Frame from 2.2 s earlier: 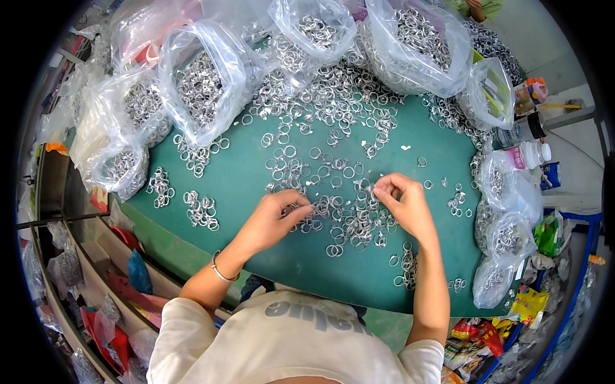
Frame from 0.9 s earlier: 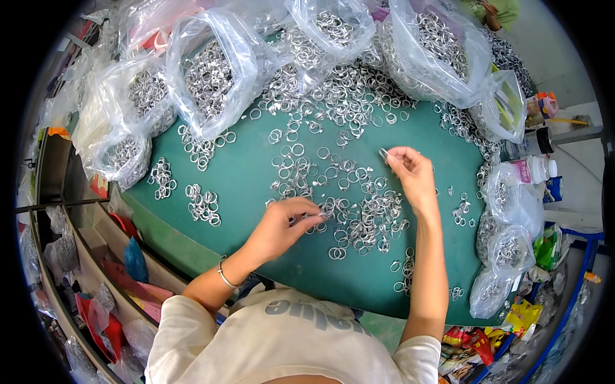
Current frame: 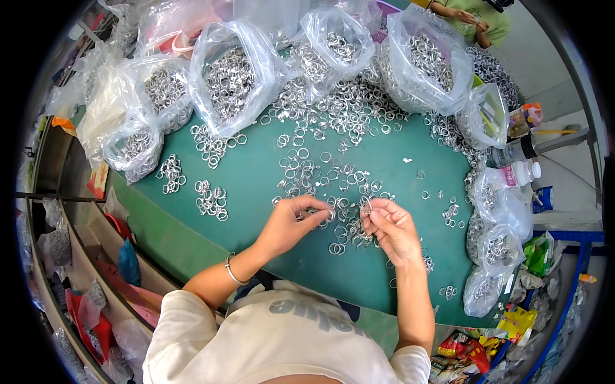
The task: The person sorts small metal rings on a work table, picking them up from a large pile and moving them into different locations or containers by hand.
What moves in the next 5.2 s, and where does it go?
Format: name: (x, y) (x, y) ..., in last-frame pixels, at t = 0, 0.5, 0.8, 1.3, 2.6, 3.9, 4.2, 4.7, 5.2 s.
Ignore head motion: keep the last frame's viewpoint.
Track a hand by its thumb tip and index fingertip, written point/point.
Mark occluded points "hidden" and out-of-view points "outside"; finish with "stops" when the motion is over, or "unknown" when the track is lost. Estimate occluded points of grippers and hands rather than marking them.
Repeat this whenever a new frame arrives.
silver ring: (366, 205) (369, 213) (377, 202) (493, 39) hidden hidden hidden hidden hidden
silver ring: (330, 214) (333, 218) (327, 215) (282, 222) (294, 222) hidden hidden hidden hidden
silver ring: hidden hidden hidden hidden hidden hidden (404, 262) (438, 295) (447, 289)
left hand: (325, 215)/(329, 211) (327, 219)/(332, 215) (320, 217)/(323, 211) (280, 224)/(280, 218) (286, 220)/(289, 216) (281, 204)/(322, 204) (333, 240)/(345, 228) (349, 243)/(361, 237) (330, 253)/(341, 246)
right hand: (372, 213)/(367, 204) (367, 215)/(375, 197) (382, 212)/(389, 195) (485, 35)/(488, 28) (352, 250)/(355, 241) (305, 250)/(308, 234) (398, 267)/(407, 260) (440, 296)/(443, 291) (445, 295)/(454, 287)

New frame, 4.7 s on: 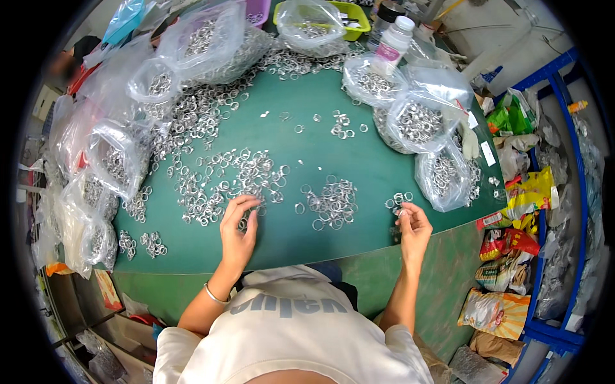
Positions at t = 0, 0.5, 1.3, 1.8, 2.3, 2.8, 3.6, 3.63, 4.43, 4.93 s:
silver ring: (399, 210) (407, 199) (397, 212) (407, 201) (381, 211) hidden hidden hidden hidden hidden
left hand: (254, 213)/(258, 202) (250, 230)/(252, 220) (249, 213)/(245, 190) (250, 210)/(255, 199) (272, 219)/(279, 207) (201, 232)/(210, 224) (183, 237)/(166, 221) (195, 236)/(177, 215) (189, 180)/(187, 159) (213, 186)/(211, 180)
right hand: (401, 210)/(401, 203) (408, 205)/(412, 192) (394, 221)/(400, 214) (409, 211)/(411, 197) (388, 209)/(376, 201) (281, 227)/(274, 216) (263, 236)/(254, 215) (258, 238)/(249, 215) (294, 158)/(290, 133) (288, 156)/(289, 150)

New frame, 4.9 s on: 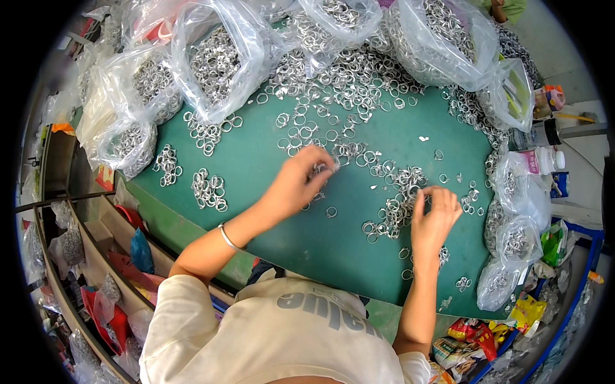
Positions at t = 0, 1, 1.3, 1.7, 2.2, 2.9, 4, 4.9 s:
few silver rings: (327, 166) (283, 161) (281, 160) (278, 171) (274, 163) hidden hidden hidden
silver ring: hidden hidden hidden hidden (349, 142) (366, 119) hidden hidden
left hand: (329, 174)/(332, 166) (288, 167)/(291, 156) (282, 164)/(289, 148) (277, 169)/(285, 161) (272, 169)/(284, 152) (310, 178)/(319, 156) (328, 129)/(334, 111) (351, 114)/(352, 104)
right hand: (419, 195)/(424, 192) (363, 174)/(367, 161) (366, 158)/(370, 141) (364, 166)/(365, 153) (346, 149)/(343, 137) (370, 129)/(364, 125) (391, 153)/(394, 148) (379, 99)/(381, 92)

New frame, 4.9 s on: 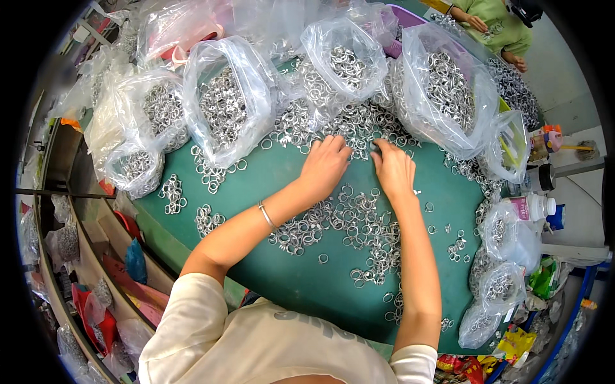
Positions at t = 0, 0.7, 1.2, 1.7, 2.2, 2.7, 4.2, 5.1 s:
small bunch of silver rings: (456, 249) (456, 249) (456, 249) (456, 249) (456, 249) (456, 249) (450, 244) (441, 244)
left hand: (347, 164)/(349, 154) (277, 213)/(291, 212) (213, 178)/(212, 168) (352, 163)/(357, 152) (378, 152)/(384, 148) (382, 154)/(384, 152) (436, 220)/(450, 209) (436, 226)/(451, 210)
right hand: (375, 149)/(377, 142) (315, 240)/(315, 228) (386, 180)/(391, 174) (382, 180)/(385, 178) (416, 171)/(412, 163) (459, 252)/(466, 242) (430, 250)/(460, 221) (433, 241)/(443, 236)

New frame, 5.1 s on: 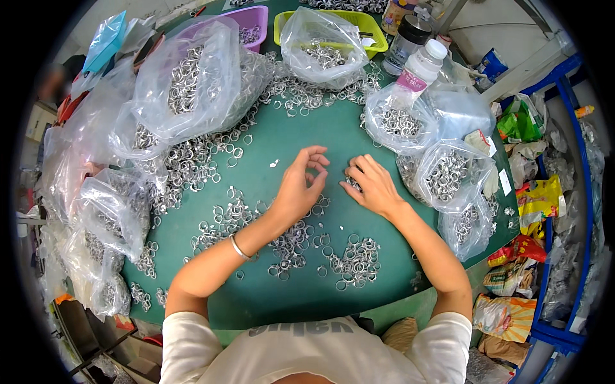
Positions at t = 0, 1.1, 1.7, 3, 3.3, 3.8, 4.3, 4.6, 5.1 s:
small bunch of silver rings: (353, 182) (381, 191) (448, 162) hidden hidden hidden hidden hidden hidden
silver ring: hidden hidden hidden (324, 230) (315, 244) hidden hidden hidden hidden
left hand: (323, 175)/(325, 149) (362, 176)/(362, 170) (439, 171)/(446, 155) (308, 243)/(308, 221) (314, 258)/(312, 234) (287, 259)/(280, 233) (269, 260)/(267, 242) (281, 250)/(280, 231) (266, 251)/(270, 236)
right hand: (344, 186)/(349, 174) (373, 191)/(380, 183) (454, 152)/(457, 152) (329, 231)/(327, 226) (317, 244)/(309, 242) (358, 58)/(362, 37) (314, 234)/(307, 223) (331, 222)/(328, 213) (325, 225)/(322, 212)

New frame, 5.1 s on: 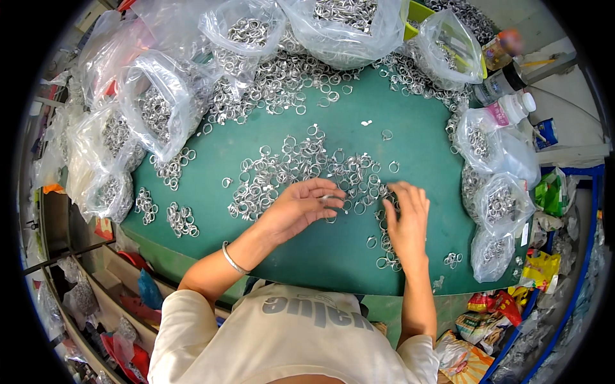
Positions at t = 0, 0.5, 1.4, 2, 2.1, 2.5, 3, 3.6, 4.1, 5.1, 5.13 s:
silver ring: hidden hidden (392, 209) (386, 224) (387, 225) (388, 233) (486, 222) hidden hidden hidden hidden
silver ring: hidden hidden hidden hidden hidden hidden hidden hidden hidden (380, 168) (408, 150)
left hand: (329, 202)/(338, 189) (347, 195)/(356, 194) (383, 214)/(387, 202) (376, 233)/(383, 217) (375, 234)/(382, 220) (374, 237)/(383, 225) (373, 230)/(380, 220) (348, 233)/(356, 229) (311, 238)/(320, 228) (283, 215)/(286, 198) (283, 215)/(285, 199)
right hand: (388, 201)/(392, 187) (413, 197)/(417, 190) (389, 218)/(395, 201) (392, 230)/(397, 222) (391, 233)/(398, 223) (388, 239)/(389, 220) (476, 223)/(484, 215) (396, 188)/(402, 165) (356, 189)/(358, 182) (391, 167)/(398, 161) (410, 152)/(416, 149)

